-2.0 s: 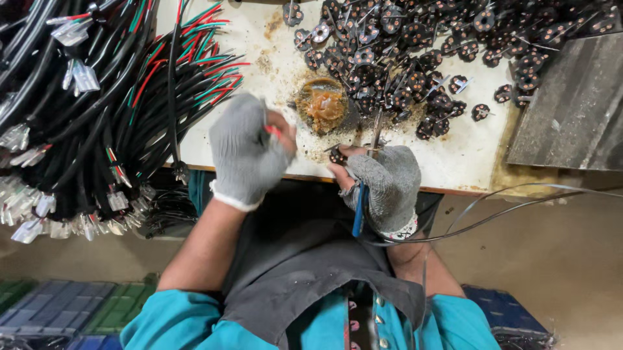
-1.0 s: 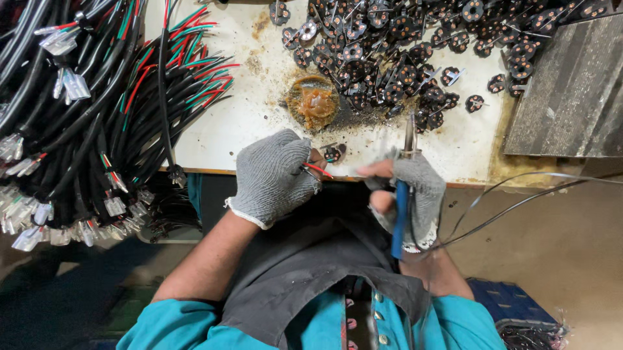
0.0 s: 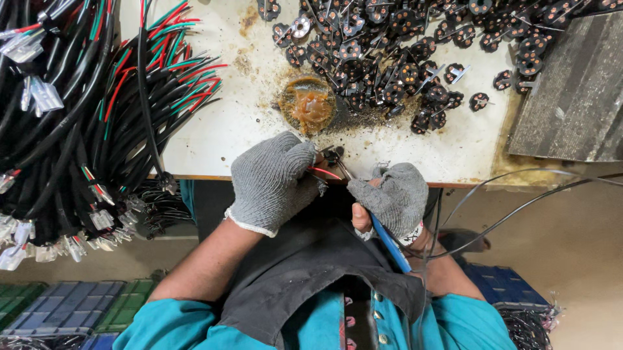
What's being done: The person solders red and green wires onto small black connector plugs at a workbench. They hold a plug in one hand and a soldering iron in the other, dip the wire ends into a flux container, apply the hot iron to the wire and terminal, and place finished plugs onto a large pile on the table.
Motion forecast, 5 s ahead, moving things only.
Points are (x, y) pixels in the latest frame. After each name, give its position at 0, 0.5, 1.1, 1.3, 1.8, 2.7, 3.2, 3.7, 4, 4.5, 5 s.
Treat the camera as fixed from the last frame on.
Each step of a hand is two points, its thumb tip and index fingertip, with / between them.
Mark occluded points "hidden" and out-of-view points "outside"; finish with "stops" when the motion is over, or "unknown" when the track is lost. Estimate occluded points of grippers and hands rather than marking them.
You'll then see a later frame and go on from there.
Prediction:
blue-handled soldering iron: (370, 209) (361, 212) (373, 210) (376, 211) (368, 209) (386, 184) (374, 171) (387, 176) (411, 180) (387, 182) (392, 183)
black cable with red and green wires: (315, 170) (316, 171) (319, 168) (320, 168) (322, 168) (315, 164) (316, 165) (320, 166) (302, 178) (323, 179) (318, 179)
round black connector plug: (331, 156) (329, 158) (331, 154) (333, 154) (335, 155) (332, 153) (327, 155) (329, 157) (324, 153) (336, 148) (329, 141)
left hand: (320, 177)/(313, 163) (317, 174)/(308, 168) (322, 175)/(312, 168) (323, 174)/(314, 166) (328, 173)/(317, 165) (321, 166)/(310, 162) (322, 166)/(313, 159) (322, 163)/(311, 160) (311, 189)/(312, 168) (319, 185)/(318, 179) (328, 195)/(325, 186)
right hand: (354, 205)/(351, 190) (339, 204)/(353, 216) (365, 205)/(359, 187) (365, 209)/(359, 192) (349, 197)/(364, 215) (359, 173)/(365, 174) (343, 160)/(341, 148) (350, 168)/(377, 155) (362, 171)/(367, 162) (344, 174)/(348, 184) (346, 185)/(346, 185)

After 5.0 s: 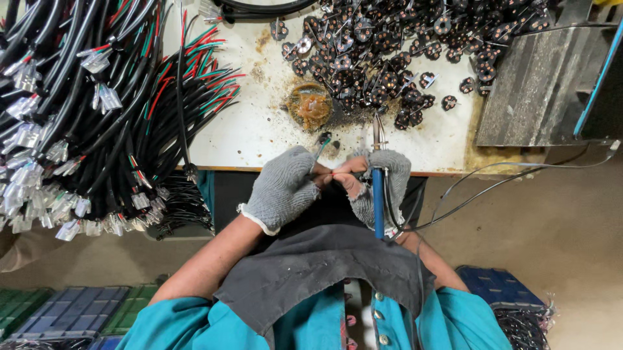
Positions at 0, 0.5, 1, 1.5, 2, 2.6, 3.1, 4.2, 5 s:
blue-handled soldering iron: (378, 173) (391, 161) (382, 163) (380, 163) (375, 168) (362, 176) (353, 168) (361, 199) (350, 206)
black cable with red and green wires: (316, 170) (261, 118) (261, 114) (263, 114) (263, 155) (315, 180) (308, 164) (312, 162) (313, 161)
round black connector plug: (325, 138) (265, 82) (267, 80) (268, 78) (272, 106) (326, 176) (319, 155) stops
left hand: (325, 183)/(322, 176) (282, 124)/(272, 128) (277, 118)/(269, 117) (280, 118)/(271, 116) (281, 150)/(269, 151) (311, 204)/(306, 195) (313, 167)/(307, 158) stops
right hand: (340, 175)/(340, 176) (354, 151)/(373, 148) (346, 150)/(351, 150) (345, 150)/(354, 149) (340, 158)/(345, 153) (336, 166)/(338, 159) (327, 162)/(328, 148) (337, 198)/(343, 183) (335, 192)/(349, 206)

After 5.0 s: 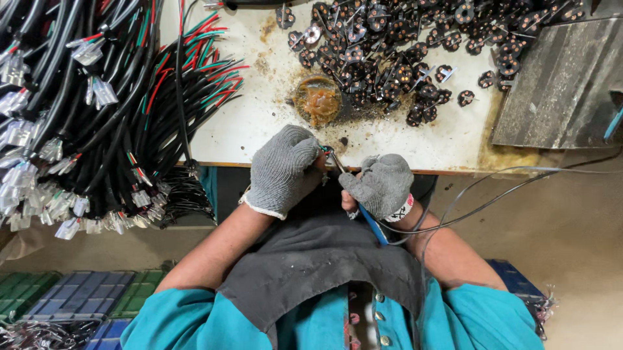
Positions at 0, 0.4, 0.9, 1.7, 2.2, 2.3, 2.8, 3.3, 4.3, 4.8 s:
blue-handled soldering iron: (357, 199) (366, 197) (359, 198) (357, 199) (427, 169) (440, 151) (393, 170) (367, 161) (364, 175) (360, 170)
black cable with red and green wires: (320, 155) (320, 153) (321, 153) (321, 154) (320, 154) (320, 154) (321, 153) (320, 153) (320, 151) (279, 168)
left hand: (321, 158)/(313, 155) (321, 157)/(314, 155) (322, 158)/(314, 153) (323, 156)/(315, 153) (324, 156)/(314, 154) (324, 157)/(314, 155) (323, 157)/(314, 155) (322, 157)/(315, 152) (321, 156)/(314, 153) (263, 185)/(260, 171)
right hand: (341, 185)/(355, 199) (347, 175)/(356, 194) (341, 189)/(348, 195) (341, 188)/(355, 202) (391, 157)/(391, 151) (412, 129)/(409, 131) (374, 154)/(378, 163) (351, 145)/(348, 144) (340, 159)/(336, 147) (335, 160)/(330, 150)

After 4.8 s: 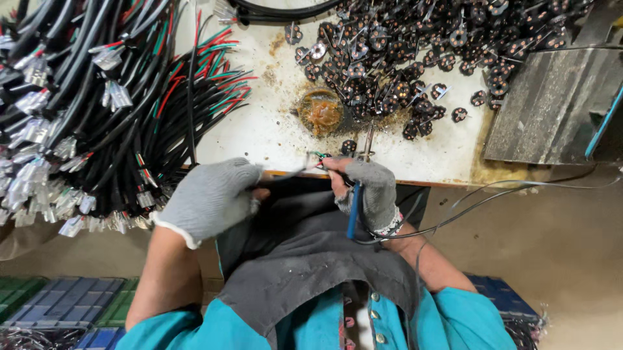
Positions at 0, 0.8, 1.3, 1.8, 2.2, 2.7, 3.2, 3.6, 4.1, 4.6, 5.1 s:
blue-handled soldering iron: (358, 182) (363, 170) (415, 190) (393, 193) (387, 178) (382, 178) (379, 179) (381, 176) (376, 179) (378, 170) (369, 171)
black cable with red and green wires: (280, 177) (291, 14) stops
black cable with red and green wires: (190, 112) (195, 97) (301, 198) (309, 194) (327, 190) (314, 175) (312, 174) (311, 174) (315, 178) (276, 117) (274, 116)
left hand: (264, 193)/(262, 179) (200, 115)/(184, 107) (286, 207)/(286, 204) (307, 215)/(319, 180) (328, 198)/(331, 187) (325, 183)/(324, 178) (320, 182)/(318, 177) (327, 182)/(321, 177) (324, 185)/(319, 178) (297, 122)/(288, 120) (294, 121)/(287, 118)
right hand: (334, 171)/(330, 161) (344, 153)/(348, 157) (359, 185)/(355, 174) (352, 191)/(353, 184) (345, 178)/(355, 172) (337, 174)/(343, 170) (337, 170)/(341, 174) (337, 170)/(338, 175) (337, 179)/(344, 180) (355, 154)/(357, 150) (340, 163)/(347, 154)

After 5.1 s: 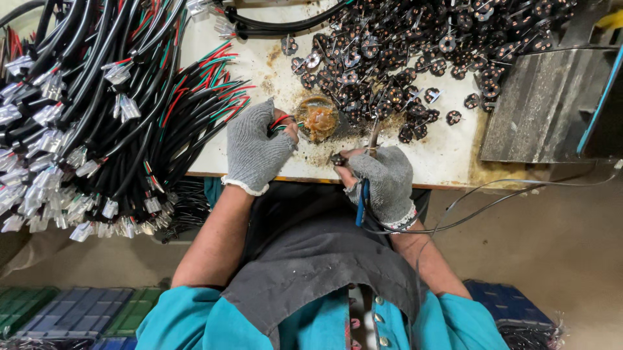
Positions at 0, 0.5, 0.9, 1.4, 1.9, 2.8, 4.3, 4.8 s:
blue-handled soldering iron: (367, 175) (376, 185) (369, 203) (367, 210) (356, 211) (362, 213) (375, 173) (369, 175)
black cable with red and green wires: (274, 124) (308, 173) (316, 174) stops
left hand: (293, 129)/(286, 126) (320, 175)/(315, 173) (324, 178)/(318, 171) (321, 178)/(315, 170) stops
right hand: (339, 169)/(346, 159) (340, 200)/(351, 173) (348, 213)/(355, 185) (352, 204)/(352, 194) (342, 200)/(352, 212) (350, 210)/(347, 198) (348, 177)/(352, 161) (343, 175)/(341, 163)

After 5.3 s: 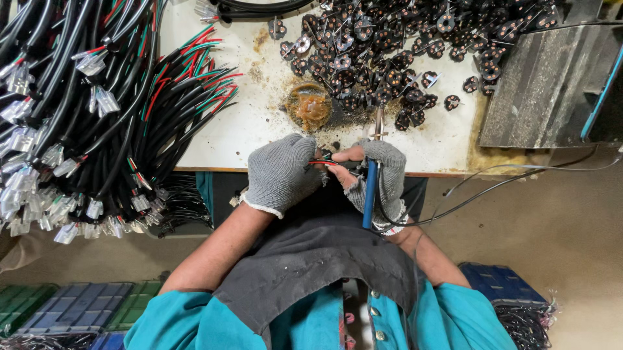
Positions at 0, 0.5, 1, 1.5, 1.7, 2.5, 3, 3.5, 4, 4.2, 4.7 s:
black cable with red and green wires: (314, 162) (315, 164) (306, 176) (273, 160) (258, 114) (262, 112) (262, 112) (280, 173) (308, 175) (297, 175) (306, 176)
round black connector plug: (326, 156) (326, 155) (293, 146) (259, 121) (243, 79) (249, 76) (249, 76) (297, 145) (329, 162) (314, 149) (327, 165)
left hand: (321, 167)/(312, 160) (320, 168)/(313, 153) (321, 184)/(320, 175) (297, 153)/(285, 159) (279, 114)/(268, 116) (282, 115)/(272, 115) (283, 115)/(273, 114) (293, 190)/(285, 185) (315, 191)/(309, 189) (304, 191)/(298, 184) (315, 192)/(310, 187)
right hand: (332, 163)/(343, 156) (333, 166)/(339, 164) (330, 175)/(338, 176) (338, 160)/(351, 155) (337, 152)/(346, 149) (336, 151)/(348, 148) (336, 150)/(342, 146) (329, 161)/(342, 157) (336, 166)/(346, 166) (335, 168)/(347, 164) (330, 174)/(347, 168)

